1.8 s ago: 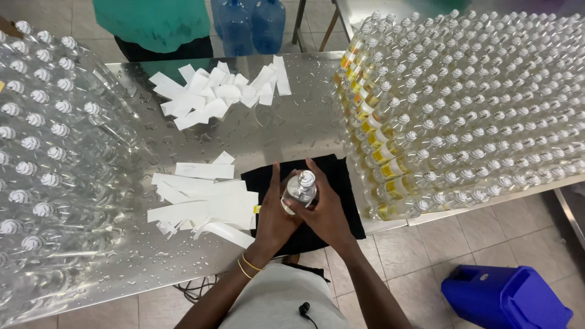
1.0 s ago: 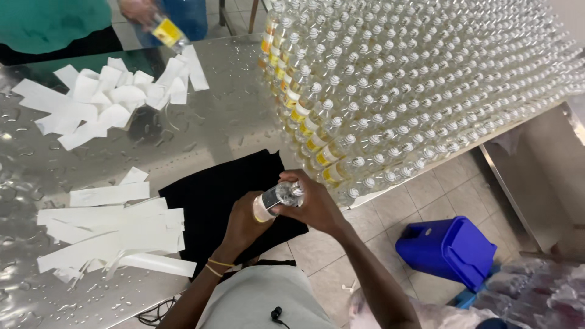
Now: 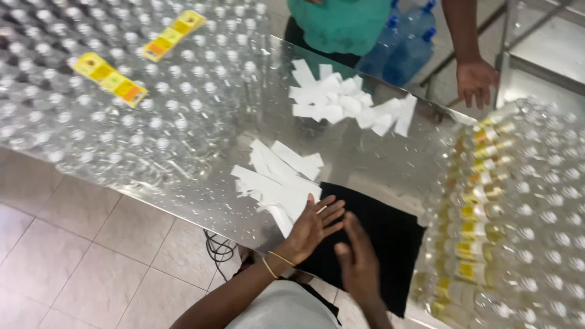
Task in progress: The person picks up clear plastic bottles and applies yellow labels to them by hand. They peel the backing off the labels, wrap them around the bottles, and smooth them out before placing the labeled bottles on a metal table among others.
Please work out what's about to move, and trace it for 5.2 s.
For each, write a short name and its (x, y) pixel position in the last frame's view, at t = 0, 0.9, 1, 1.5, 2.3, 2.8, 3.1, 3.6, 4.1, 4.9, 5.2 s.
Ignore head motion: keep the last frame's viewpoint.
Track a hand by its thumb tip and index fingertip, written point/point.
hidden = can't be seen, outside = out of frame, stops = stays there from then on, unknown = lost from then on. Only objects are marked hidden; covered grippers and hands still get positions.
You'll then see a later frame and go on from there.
clear plastic bottle: hidden (194, 168) (205, 170) (342, 232) (348, 247) stops
yellow label: (110, 79) (110, 79) (109, 76) (108, 69) (388, 228) (375, 236) (360, 240) (335, 212) (332, 229) (319, 209) (310, 201)
white label backing strip: hidden hidden hidden hidden hidden hidden hidden hidden hidden (293, 193) (274, 184)
left hand: (310, 198)/(334, 198) (151, 111)/(153, 101) (147, 109)/(151, 103) (125, 92)/(129, 87) (345, 217)/(349, 206) (351, 227)/(354, 220) (339, 221)/(343, 216) (311, 194)/(313, 184) (323, 211)/(326, 194) (281, 191)/(286, 199) (262, 176)/(269, 179)
right hand: (339, 247)/(347, 220) (186, 177)/(203, 156) (197, 180)/(217, 159) (345, 213)/(361, 207) (355, 224)/(378, 204) (356, 233)/(366, 220) (356, 224)/(356, 214) (368, 233)/(364, 230) (339, 227)/(337, 220) (336, 221)/(332, 219) (334, 215)/(332, 213)

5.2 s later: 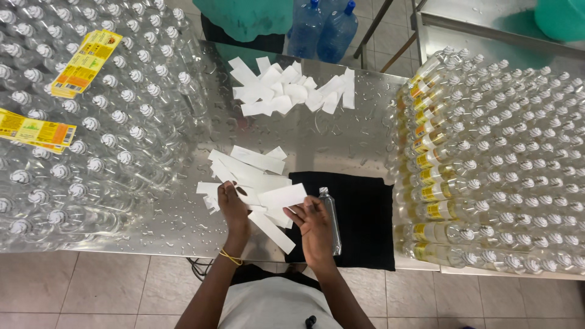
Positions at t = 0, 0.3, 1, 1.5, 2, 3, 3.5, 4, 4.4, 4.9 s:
clear plastic bottle: (330, 222) (330, 222) (330, 222) (330, 222) (330, 222) (330, 222) (339, 251) (331, 226) (332, 220) (350, 218)
yellow label: (282, 196) (325, 195) (320, 215) (342, 220) (326, 236) (320, 239) (340, 235) (336, 240) (342, 246) (352, 243)
white label backing strip: (241, 189) (209, 178) (197, 164) stops
left hand: (227, 185)/(235, 187) (188, 174)/(189, 171) (311, 214)/(309, 211) (340, 222)/(337, 222) (322, 239)/(313, 242) (312, 243)/(304, 245) unknown
right hand: (308, 202)/(306, 201) (359, 202)/(355, 201) (363, 237)/(352, 231) (368, 231)/(354, 229) (344, 236)/(340, 237) (332, 245)/(336, 240) (336, 254)/(341, 242) (349, 265)/(371, 249) (331, 247)/(352, 224) (382, 239)/(399, 208)

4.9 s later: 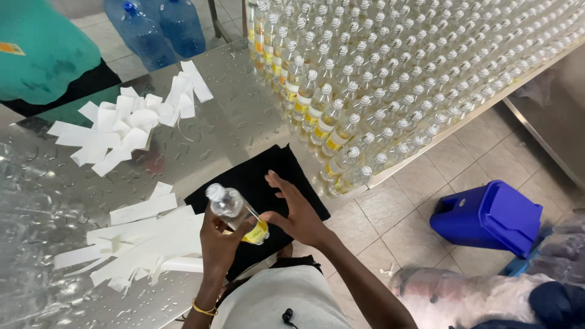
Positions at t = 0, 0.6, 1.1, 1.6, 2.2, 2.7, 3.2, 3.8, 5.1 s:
clear plastic bottle: (236, 213) (283, 176) (303, 159) (324, 146) hidden hidden hidden hidden hidden
yellow label: (254, 231) (271, 188) (295, 169) (319, 151) hidden hidden hidden hidden hidden
clear plastic bottle: hidden hidden hidden hidden hidden (6, 318) (129, 256) (246, 219) (248, 224)
yellow label: hidden hidden hidden hidden outside outside outside (73, 245) (182, 233)
left hand: (253, 221)/(219, 196) (284, 203)/(259, 184) (301, 185)/(281, 158) (231, 252)/(217, 239) outside outside outside (40, 263)/(35, 253) (159, 227)/(158, 216)
right hand: (260, 218)/(267, 176) (281, 175)/(287, 155) (305, 164)/(303, 143) (334, 143)/(326, 132) (218, 198)/(210, 179) (2, 328)/outside (118, 242)/(143, 212) (223, 210)/(236, 187) (200, 203)/(196, 200)

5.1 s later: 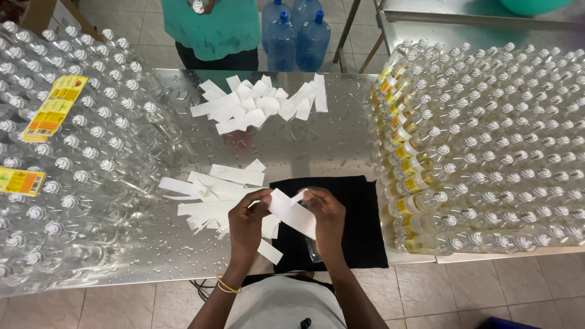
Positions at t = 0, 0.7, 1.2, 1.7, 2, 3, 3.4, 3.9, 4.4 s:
yellow label: (292, 214) (284, 208) (315, 200) (288, 200) (300, 195) (311, 219) (322, 234) (319, 241) (319, 243)
white label backing strip: hidden hidden hidden (260, 195) (237, 193) (238, 183) stops
left hand: (267, 199)/(269, 191) (285, 203)/(282, 183) (306, 211)/(309, 202) (244, 196)/(257, 201) (209, 189)/(219, 193) (301, 223)/(301, 225) (312, 236)/(318, 249) (313, 244)/(307, 251) (313, 247)/(308, 254)
right hand: (306, 197)/(303, 192) (301, 205)/(302, 196) (312, 209)/(316, 204) (307, 205)/(311, 203) (338, 201)/(343, 201) (359, 221)/(356, 214) (335, 239)/(330, 239) stops

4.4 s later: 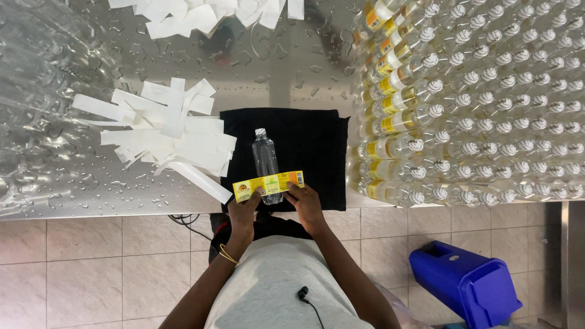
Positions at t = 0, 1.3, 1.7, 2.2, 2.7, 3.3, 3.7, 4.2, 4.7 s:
clear plastic bottle: (266, 166) (239, 171) (234, 166) (244, 158) (281, 167) (361, 126) (383, 125) hidden hidden
yellow label: (269, 185) (262, 181) (259, 183) (225, 162) (251, 169) (350, 135) (375, 129) hidden hidden
left hand: (265, 187)/(260, 193) (232, 161)/(222, 150) (238, 163)/(224, 150) (260, 177)/(217, 120) (260, 183)/(250, 151) (287, 166)/(271, 129) (253, 180)/(239, 155) (93, 150)/(147, 119) outside
right hand: (286, 182)/(287, 182) (260, 202)/(293, 165) (243, 188)/(264, 157) (224, 176)/(267, 120) (276, 172)/(310, 139) (354, 122)/(374, 104) (382, 119)/(401, 104) (128, 153)/(115, 116) (1, 104)/(10, 65)

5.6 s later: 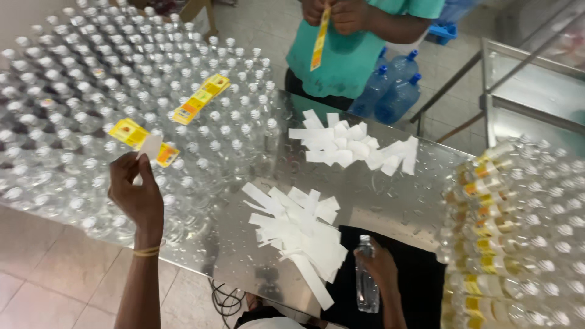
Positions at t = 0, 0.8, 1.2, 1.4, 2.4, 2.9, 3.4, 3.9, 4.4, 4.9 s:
yellow label: (150, 146) (387, 267) (380, 283) (376, 281) (374, 271) (393, 275) (388, 276) (382, 296) (369, 269) (408, 278)
white label backing strip: hidden hidden hidden hidden hidden hidden hidden hidden (337, 250) (285, 211)
left hand: (148, 156)/(142, 155) (375, 266)/(374, 261) (363, 269)/(366, 262) (357, 267)/(361, 262) (372, 271)/(374, 261) (375, 283)/(389, 264) (370, 286)/(386, 266) (372, 276)/(379, 271) (323, 243)/(329, 248) (277, 214)/(275, 212)
right hand: (355, 250)/(368, 238) (386, 274)/(389, 258) (381, 270)/(378, 262) (384, 267)/(376, 262) (389, 272)/(381, 272) (383, 280)/(384, 271) (386, 278)/(383, 269) (386, 282)/(378, 278) (392, 285)/(386, 285) (440, 294)/(436, 294)

